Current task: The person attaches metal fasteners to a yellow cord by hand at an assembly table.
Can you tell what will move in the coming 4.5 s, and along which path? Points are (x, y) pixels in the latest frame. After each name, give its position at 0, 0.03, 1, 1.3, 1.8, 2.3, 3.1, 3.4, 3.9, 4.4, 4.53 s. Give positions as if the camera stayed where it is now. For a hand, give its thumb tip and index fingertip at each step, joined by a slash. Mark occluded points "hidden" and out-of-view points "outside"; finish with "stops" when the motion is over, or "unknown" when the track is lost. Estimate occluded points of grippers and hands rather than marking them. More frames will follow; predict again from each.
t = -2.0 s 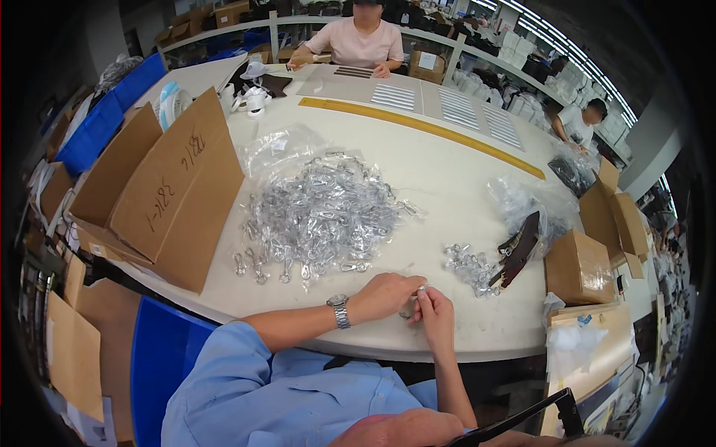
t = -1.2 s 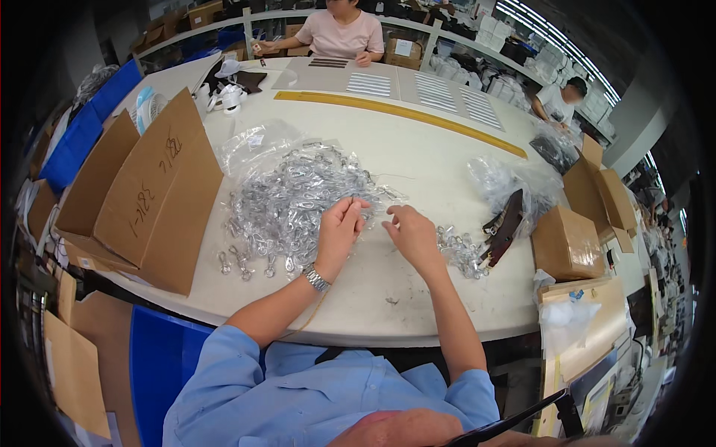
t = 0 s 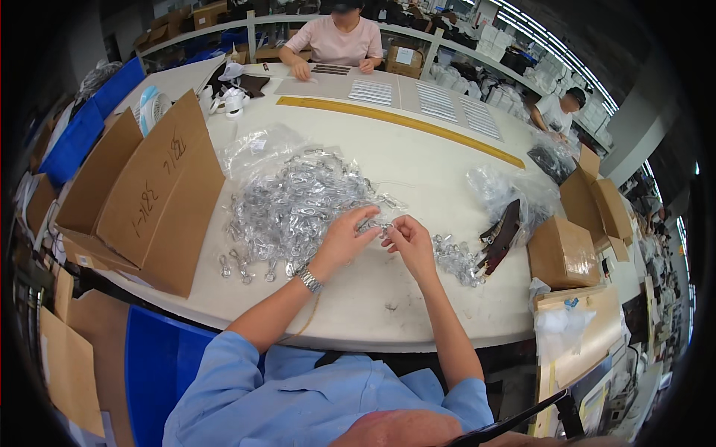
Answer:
thin yellow stick tool with dark tip: (317, 298) (318, 296) (334, 287) (346, 279) (340, 284) (353, 284) (348, 289) (357, 290) stops
metal snap hook in clear sleeve: (381, 228) (382, 228) (393, 248) (396, 252) (397, 254) (404, 258) (390, 263) (400, 259) (404, 264) stops
left hand: (376, 222)/(376, 216) (380, 228)/(379, 221) (380, 246)/(381, 245) (377, 244)/(382, 242) (388, 242)/(386, 246) (398, 258)/(398, 261) (389, 265)/(388, 270) (395, 264)/(397, 265) (400, 267)/(400, 262) (401, 269)/(398, 273) (399, 267)/(396, 271)
right hand: (390, 227)/(390, 228) (391, 228)/(391, 230) (403, 249)/(405, 250) (410, 251)/(412, 252) stops

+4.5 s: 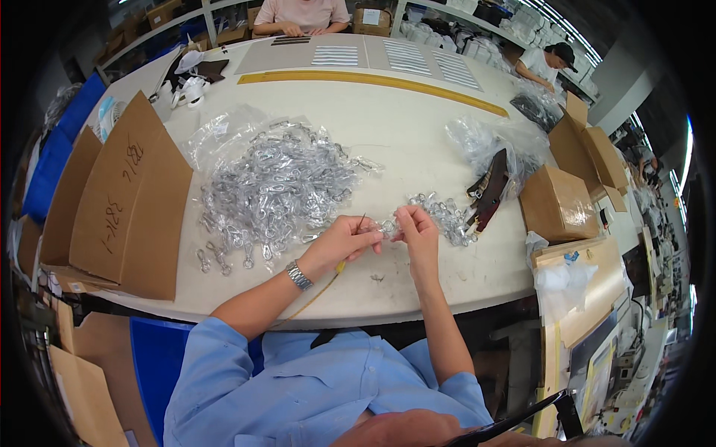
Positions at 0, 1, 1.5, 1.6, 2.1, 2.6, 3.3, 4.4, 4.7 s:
thin yellow stick tool with dark tip: (340, 267) (335, 266) (337, 261) (338, 260) (314, 294) (314, 298) (332, 259) (301, 270) (309, 283)
metal snap hook in clear sleeve: (387, 228) (383, 231) (371, 225) (381, 226) (383, 228) (380, 223) (376, 239) (392, 235) (384, 248)
left hand: (379, 235)/(377, 240) (378, 237)/(378, 237) (371, 223)/(373, 223) (370, 221)/(373, 221) (373, 224)/(375, 213) (374, 228)/(378, 214) (374, 231)/(374, 233) (357, 219)/(363, 210) (379, 247)/(394, 232)
right hand: (398, 210)/(390, 216) (399, 220)/(384, 219) (408, 219)/(393, 219) (405, 219)/(390, 220) (396, 224)/(380, 221) (384, 227)/(371, 222) (381, 239)/(369, 249) (397, 240)/(392, 252) (389, 245)/(383, 255)

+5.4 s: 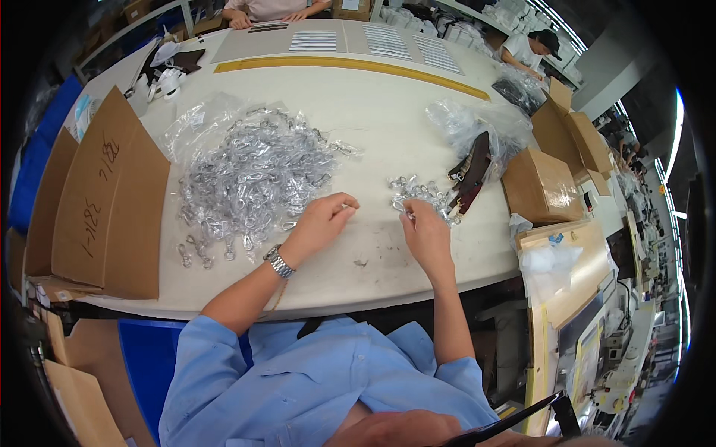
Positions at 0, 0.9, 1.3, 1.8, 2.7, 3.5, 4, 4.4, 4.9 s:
thin yellow stick tool with dark tip: (284, 286) (288, 267) (287, 276) (297, 268) (328, 259) (323, 246) (293, 292) (317, 251) (305, 273)
metal snap hook in clear sleeve: hidden (356, 188) (364, 234) (359, 247) (371, 214) (370, 212) (368, 208) (364, 217) (360, 229)
left hand: (353, 210)/(357, 210) (340, 186)/(339, 186) (360, 215)/(352, 218) (352, 203)/(349, 206) (366, 224)/(371, 227) (354, 205)/(359, 207) (361, 215)/(361, 197) (354, 210)/(362, 205) (365, 224)/(361, 227)
right hand: (393, 218)/(395, 212) (365, 198)/(370, 201) (365, 228)/(359, 231) (359, 239)/(353, 243) (389, 191)/(368, 193) (396, 198)/(376, 200) (385, 205)/(369, 203) (374, 212)/(369, 201) (362, 239)/(355, 229)

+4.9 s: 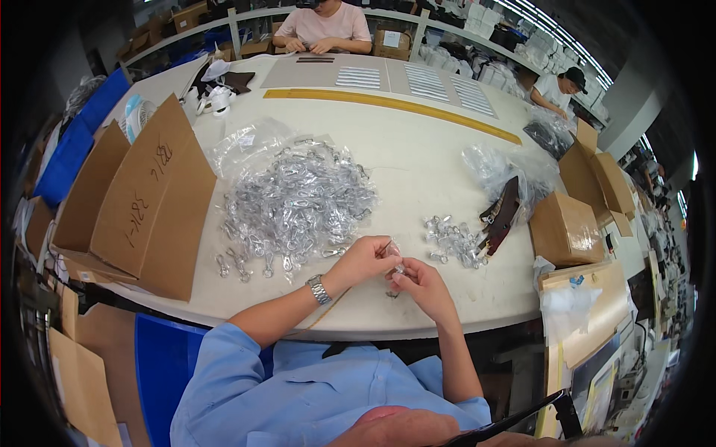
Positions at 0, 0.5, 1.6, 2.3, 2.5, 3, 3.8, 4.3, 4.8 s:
thin yellow stick tool with dark tip: (339, 298) (346, 295) (322, 313) (318, 302) (318, 302) (312, 308) stops
metal snap hook in clear sleeve: hidden hidden hidden hidden (372, 207) (395, 248) (391, 279) (394, 262) (405, 261)
left hand: (400, 259)/(396, 261) (405, 271)/(402, 270) (398, 270)/(410, 267) (369, 210)/(378, 211) (369, 212)/(377, 214) (389, 243)/(381, 239) (393, 255)/(383, 254) (393, 249)/(381, 258) (398, 250)/(389, 251)
right hand: (396, 272)/(390, 262) (408, 275)/(396, 281) (404, 273)/(395, 281) (374, 218)/(369, 206) (371, 222)/(373, 216) (393, 249)/(390, 255) (389, 261)/(386, 268) (396, 266)/(397, 275) (403, 264)/(398, 271)

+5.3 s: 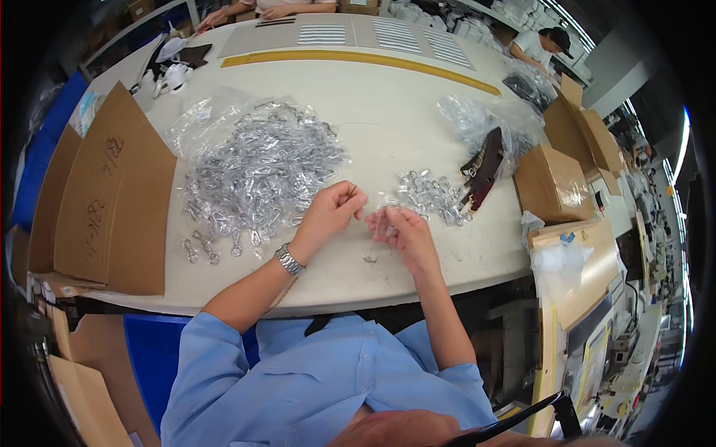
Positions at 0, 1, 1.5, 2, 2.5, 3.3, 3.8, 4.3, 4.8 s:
thin yellow stick tool with dark tip: (293, 282) (336, 250) (328, 244) (331, 245) (299, 290) (324, 240) (300, 284) (306, 262) (299, 275)
metal snap hook in clear sleeve: (387, 220) (377, 207) (376, 198) (379, 202) (379, 206) (381, 205) (371, 213) (375, 212) (377, 232)
left hand: (365, 203)/(362, 206) (377, 213)/(378, 220) (367, 203)/(368, 208) (363, 200)/(368, 198) (367, 204)/(368, 183) (364, 193)/(372, 199) (369, 210)/(367, 212) (357, 197)/(359, 199) (371, 228)/(387, 215)
right hand: (386, 210)/(374, 216) (391, 196)/(372, 197) (417, 194)/(395, 194) (405, 193)/(382, 194) (404, 200)/(382, 195) (387, 207)/(382, 192) (368, 228)/(362, 215) (383, 221)/(372, 222) (385, 225)/(373, 227)

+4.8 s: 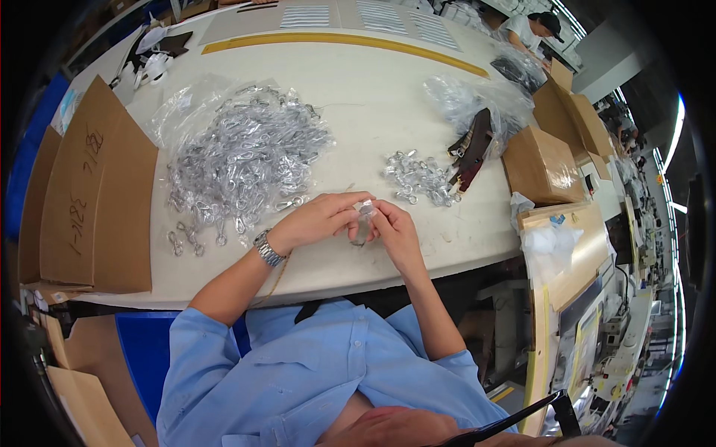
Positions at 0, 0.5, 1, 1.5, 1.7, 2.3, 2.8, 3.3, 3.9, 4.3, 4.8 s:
thin yellow stick tool with dark tip: (286, 263) (286, 273) (278, 260) (281, 257) (275, 253) (274, 267) (269, 273) (274, 270) (287, 269) (295, 267) (327, 246)
metal snap hook in clear sleeve: (365, 216) (376, 200) hidden hidden hidden hidden hidden hidden hidden hidden hidden
metal snap hook in clear sleeve: hidden hidden hidden (326, 165) (331, 157) (354, 191) (349, 199) (354, 208) (374, 187) (368, 194) (371, 198)
left hand: (358, 211)/(375, 198) (362, 204)/(374, 198) (306, 146)/(318, 147) (314, 149)/(325, 149) (322, 152)/(321, 141) (344, 183)/(339, 188) (346, 185)/(336, 191) (351, 190)/(341, 190) (364, 197)/(362, 183) (366, 201)/(371, 200) (369, 208)/(372, 215)
right hand: (372, 209)/(360, 210) (381, 206)/(374, 205) (318, 163)/(311, 150) (343, 179)/(342, 176) (344, 174)/(345, 173) (356, 190)/(354, 192) (351, 202)/(350, 201) (352, 217)/(348, 216) (374, 182)/(363, 182) (376, 178)/(357, 182) (388, 171)/(364, 174)

